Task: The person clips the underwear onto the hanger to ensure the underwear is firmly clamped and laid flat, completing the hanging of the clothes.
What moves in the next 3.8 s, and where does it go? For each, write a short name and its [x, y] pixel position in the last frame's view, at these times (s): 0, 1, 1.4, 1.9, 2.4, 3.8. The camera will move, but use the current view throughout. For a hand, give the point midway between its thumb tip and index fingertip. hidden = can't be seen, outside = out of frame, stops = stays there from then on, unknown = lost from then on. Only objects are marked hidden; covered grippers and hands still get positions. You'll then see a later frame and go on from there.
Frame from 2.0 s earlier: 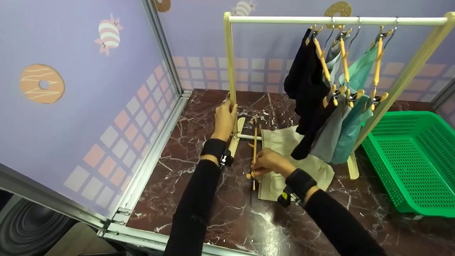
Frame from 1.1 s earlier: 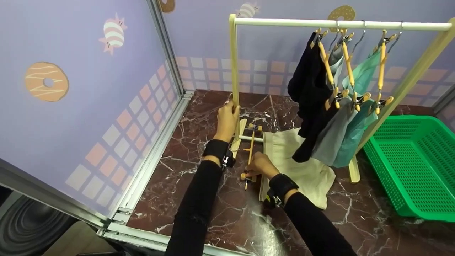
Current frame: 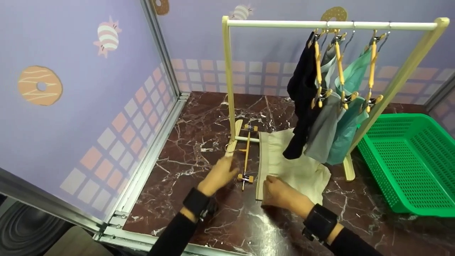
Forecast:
left hand: [235, 161] [242, 172] stops
right hand: [262, 192] [260, 179] [264, 176] [265, 172] [264, 169] [258, 173]

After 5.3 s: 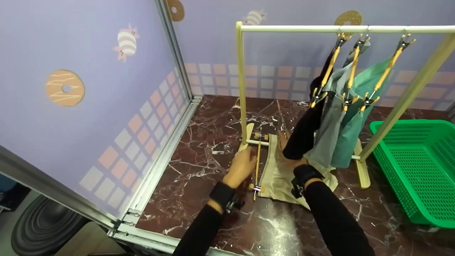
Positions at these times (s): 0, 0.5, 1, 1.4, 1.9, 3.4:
left hand: [253, 152] [256, 135] [256, 130] [254, 132] [256, 131] [257, 126]

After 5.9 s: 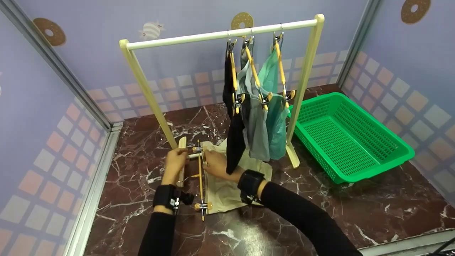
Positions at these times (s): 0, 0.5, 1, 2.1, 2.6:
wooden clip hanger: [200, 178] [200, 178] [200, 178] [196, 144] [181, 104]
beige underwear: [233, 181] [235, 176] [235, 176] [211, 176] [193, 148]
left hand: [185, 149] [165, 125] stops
right hand: [202, 159] [200, 189] [200, 192] [193, 157] [177, 120]

